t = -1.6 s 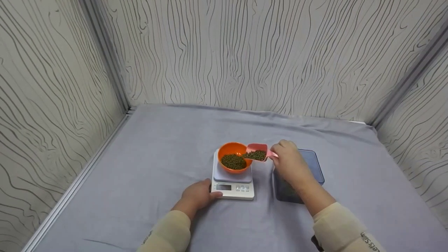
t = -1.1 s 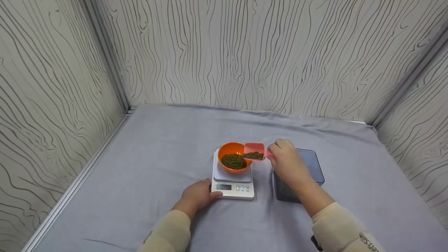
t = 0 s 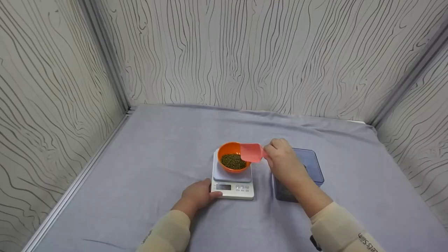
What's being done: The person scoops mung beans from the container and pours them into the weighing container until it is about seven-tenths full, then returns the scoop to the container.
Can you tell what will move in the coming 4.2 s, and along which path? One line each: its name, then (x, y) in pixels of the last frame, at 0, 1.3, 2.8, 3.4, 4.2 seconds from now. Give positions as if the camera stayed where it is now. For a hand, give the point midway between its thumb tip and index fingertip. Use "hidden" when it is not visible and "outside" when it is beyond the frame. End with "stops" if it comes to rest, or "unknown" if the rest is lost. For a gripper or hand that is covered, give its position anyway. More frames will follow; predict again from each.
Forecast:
pink plastic scoop: (254, 153) (306, 150) (304, 177) (298, 175) (294, 172)
right hand: (270, 159) (325, 160) (315, 177) (312, 177) (306, 178)

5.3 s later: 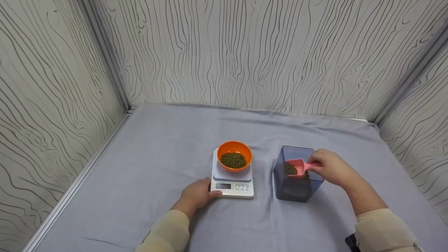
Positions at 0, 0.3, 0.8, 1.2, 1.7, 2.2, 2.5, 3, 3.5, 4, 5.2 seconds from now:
pink plastic scoop: (299, 168) (301, 168) (304, 168) (306, 168) (309, 167) (311, 165) (309, 165) (303, 155) (288, 144) (272, 142) (256, 150)
right hand: (313, 173) (316, 175) (320, 175) (324, 176) (327, 177) (327, 177) (327, 176) (320, 165) (305, 156) (290, 153) (271, 158)

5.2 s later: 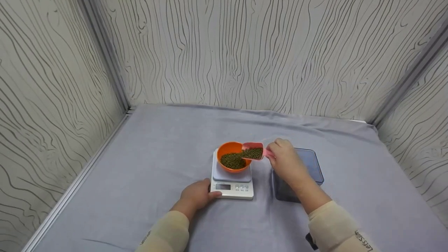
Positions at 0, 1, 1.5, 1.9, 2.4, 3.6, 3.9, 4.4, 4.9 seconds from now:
pink plastic scoop: (255, 151) (254, 154) (254, 151) (258, 147) (270, 145) (305, 150) (304, 158) (306, 163) (305, 164)
right hand: (271, 159) (270, 158) (271, 158) (276, 157) (289, 155) (322, 161) (323, 167) (325, 170) (322, 168)

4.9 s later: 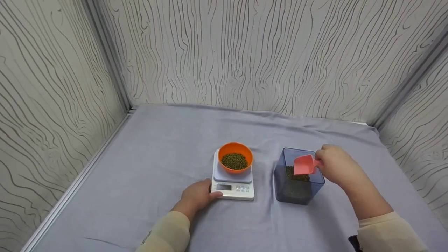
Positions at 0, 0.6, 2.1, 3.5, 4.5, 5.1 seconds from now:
pink plastic scoop: (306, 165) (304, 173) (298, 174) (294, 172) (301, 170) (306, 169)
right hand: (323, 170) (314, 175) (311, 177) (307, 176) (316, 177) (324, 178)

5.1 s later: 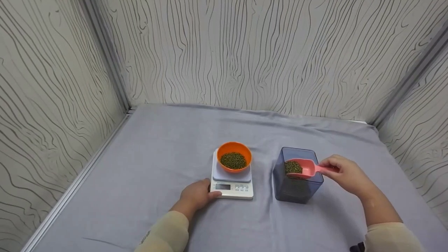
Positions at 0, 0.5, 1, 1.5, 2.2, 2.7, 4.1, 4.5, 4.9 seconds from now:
pink plastic scoop: (305, 168) (308, 168) (310, 165) (308, 165) (299, 148) (268, 148) (246, 149) stops
right hand: (323, 176) (326, 178) (327, 178) (327, 177) (316, 160) (287, 159) (263, 155) stops

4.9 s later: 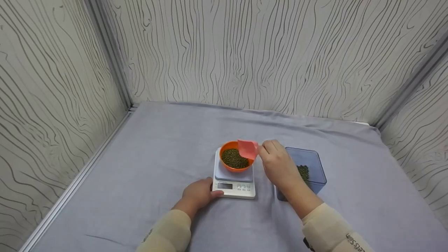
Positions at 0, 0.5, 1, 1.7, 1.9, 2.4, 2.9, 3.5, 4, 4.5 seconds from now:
pink plastic scoop: (249, 149) (252, 149) (264, 147) (300, 148) (305, 151) (308, 167) (304, 176) (301, 180) (296, 178) (295, 177)
right hand: (267, 156) (270, 158) (283, 157) (319, 158) (325, 160) (328, 171) (323, 177) (316, 181) (307, 181) (306, 180)

